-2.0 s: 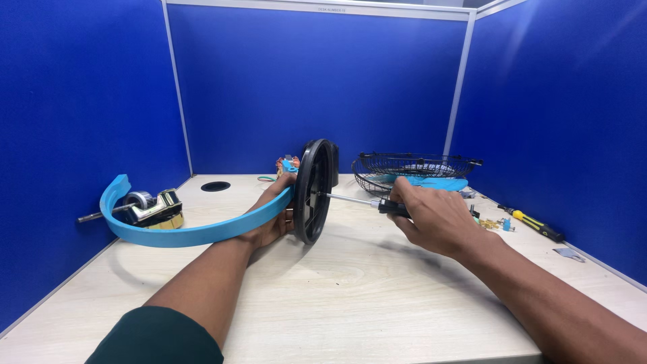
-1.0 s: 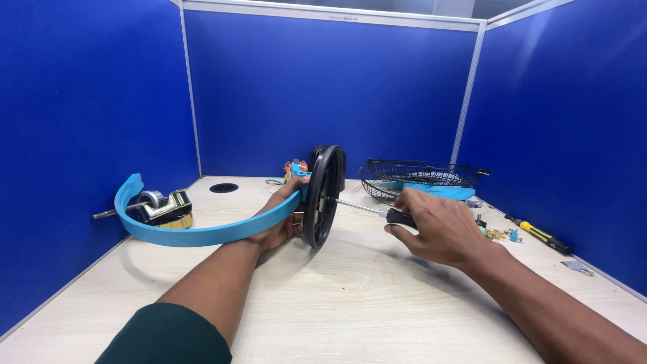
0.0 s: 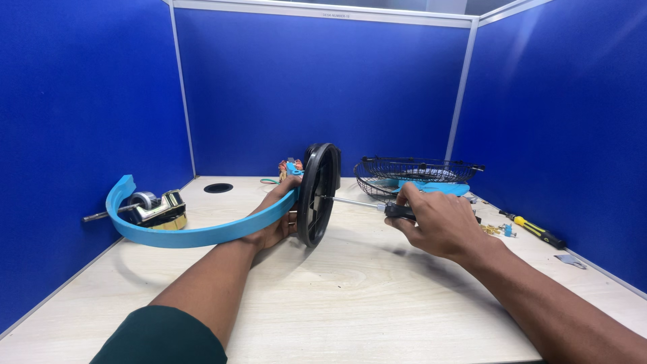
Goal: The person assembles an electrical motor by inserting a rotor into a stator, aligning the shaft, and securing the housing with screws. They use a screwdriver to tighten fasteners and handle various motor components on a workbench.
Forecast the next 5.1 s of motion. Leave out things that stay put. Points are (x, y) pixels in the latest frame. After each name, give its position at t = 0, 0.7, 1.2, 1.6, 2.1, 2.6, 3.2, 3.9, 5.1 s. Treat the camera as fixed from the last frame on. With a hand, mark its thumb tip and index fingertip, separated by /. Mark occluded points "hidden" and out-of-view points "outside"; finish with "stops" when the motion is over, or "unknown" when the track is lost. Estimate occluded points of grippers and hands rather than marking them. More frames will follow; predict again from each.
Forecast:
black round fan base: (317, 195) (320, 197) (321, 196) (322, 195) (319, 195) (312, 198) (330, 210) (346, 220) (358, 254)
black-handled screwdriver: (390, 209) (395, 210) (395, 212) (398, 228) (396, 239) stops
right hand: (398, 225)/(410, 214) (405, 220)/(407, 213) (405, 224)/(405, 214) (397, 243)/(408, 229) (354, 207)/(357, 205) (323, 200)/(323, 199) (325, 213)/(333, 209) (349, 224)/(346, 208) (447, 224)/(457, 217)

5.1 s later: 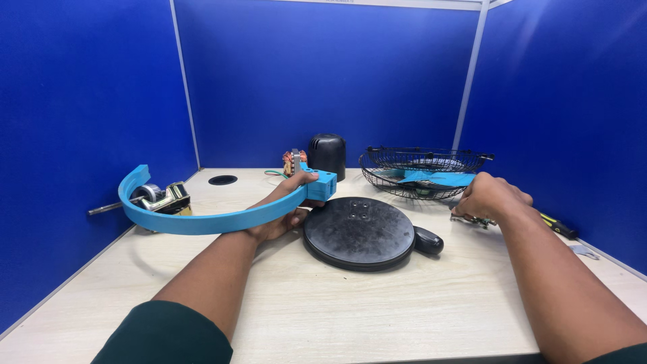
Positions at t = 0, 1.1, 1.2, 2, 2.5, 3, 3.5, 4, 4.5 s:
blue curved plastic fan arm: (197, 224) (171, 209) (172, 211) (259, 166) (243, 139) (215, 142) (226, 144) (240, 135) (245, 136)
black-handled screwdriver: (417, 237) (417, 237) (417, 237) (417, 237) (402, 227) (393, 222) (374, 192) (362, 184) (358, 179)
left hand: (312, 176)/(316, 195) (341, 203)/(339, 213) (340, 198)/(338, 214) (329, 172)/(333, 195) (328, 195)/(328, 198) (302, 184)/(303, 188) (301, 182)/(301, 188) (308, 196)/(300, 188) (309, 195)/(300, 188)
right hand: (453, 215)/(463, 208) (340, 222)/(344, 189) (341, 220)/(347, 192) (344, 199)/(364, 201) (353, 216)/(356, 205) (400, 223)/(390, 215) (387, 196)/(387, 189) (377, 188)/(379, 181) (367, 182)/(383, 162)

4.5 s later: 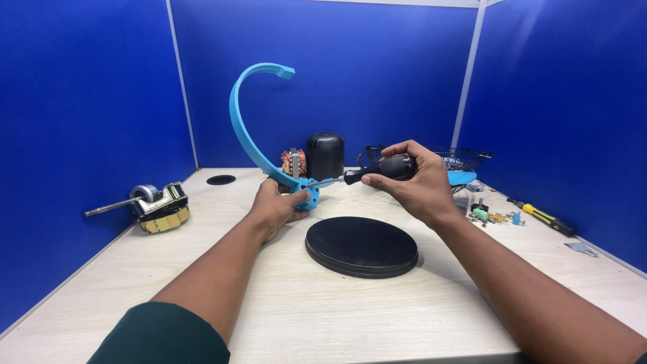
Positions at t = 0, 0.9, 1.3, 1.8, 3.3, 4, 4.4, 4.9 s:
blue curved plastic fan arm: (242, 134) (259, 126) (274, 126) (276, 129) (306, 130) (295, 130) stops
black-handled screwdriver: (354, 177) (357, 185) (359, 188) (357, 191) (373, 198) stops
left hand: (307, 193)/(298, 187) (304, 195)/(292, 181) (306, 197)/(290, 180) (308, 196)/(290, 181) (313, 221)/(309, 176) (310, 217)/(304, 191) (312, 219)/(303, 188) (311, 221)/(303, 197)
right hand: (365, 180)/(382, 160) (378, 194)/(376, 180) (384, 191)/(384, 184) (381, 199)/(380, 195) (385, 207)/(387, 198) (382, 211)/(388, 200) (384, 212)/(385, 203) (380, 212)/(387, 206)

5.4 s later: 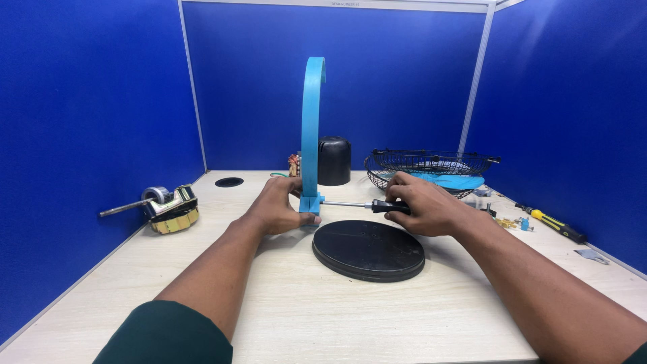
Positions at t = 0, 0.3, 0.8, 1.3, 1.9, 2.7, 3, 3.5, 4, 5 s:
blue curved plastic fan arm: (310, 132) (309, 133) (307, 134) (311, 133) (311, 133) (312, 132) (301, 130) (304, 130) (280, 130) (278, 131)
black-handled screwdriver: (378, 206) (377, 205) (378, 206) (378, 205) (379, 205) (380, 204) (377, 202) (373, 207) (374, 208) (361, 203)
left hand: (322, 223)/(314, 193) (323, 224)/(315, 193) (324, 225)/(315, 196) (323, 227)/(314, 195) (323, 226)/(312, 192) (324, 226)/(313, 193) (318, 218)/(311, 193) (310, 208)/(306, 193) (306, 195)/(288, 189) (304, 200)/(295, 190)
right hand: (389, 217)/(392, 204) (385, 218)/(393, 207) (390, 219)/(395, 206) (387, 218)/(395, 204) (386, 217)/(390, 198) (386, 217)/(394, 198) (382, 214)/(395, 204) (377, 218)/(390, 209) (379, 220)/(390, 210) (374, 212)/(376, 204)

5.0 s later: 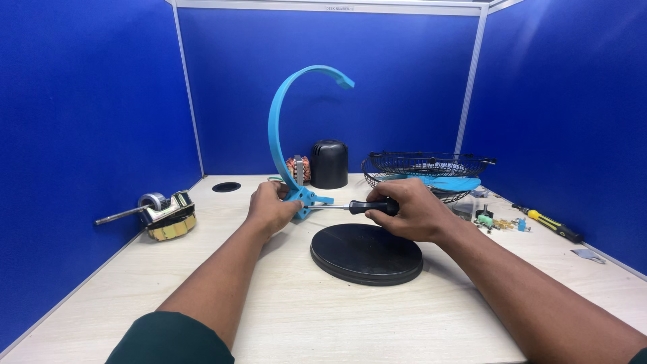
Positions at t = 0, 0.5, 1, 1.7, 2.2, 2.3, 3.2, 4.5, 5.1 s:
blue curved plastic fan arm: (273, 136) (265, 138) (264, 140) (255, 141) (261, 140) (257, 141) (270, 140) stops
black-handled screwdriver: (357, 207) (355, 209) (354, 213) (350, 208) (350, 211) (346, 210) (349, 218) (355, 212) (349, 217)
right hand: (371, 216)/(372, 207) (368, 217)/(370, 209) (375, 227)/(375, 212) (373, 218)/(361, 204) (376, 223)/(372, 209) (374, 222)/(360, 204) (373, 233)/(354, 212) (371, 216)/(381, 218) (365, 225)/(378, 229)

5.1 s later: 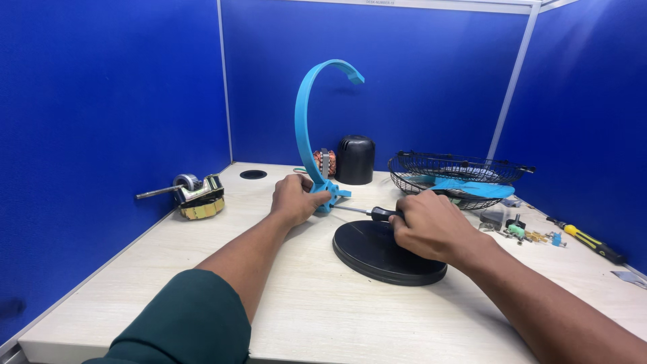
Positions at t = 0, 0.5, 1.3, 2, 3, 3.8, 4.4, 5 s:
blue curved plastic fan arm: (301, 130) (306, 130) (292, 132) (291, 134) (293, 131) (292, 133) stops
black-handled screwdriver: (379, 213) (382, 215) (375, 195) (374, 189) (382, 193) (384, 194) (379, 193) (378, 198)
right hand: (395, 222)/(407, 228) (399, 225)/(420, 227) (384, 196)/(402, 177) (392, 183)/(395, 169) (396, 193)/(404, 178) (401, 194)/(404, 173) (398, 199)/(399, 181) (407, 205)/(393, 194)

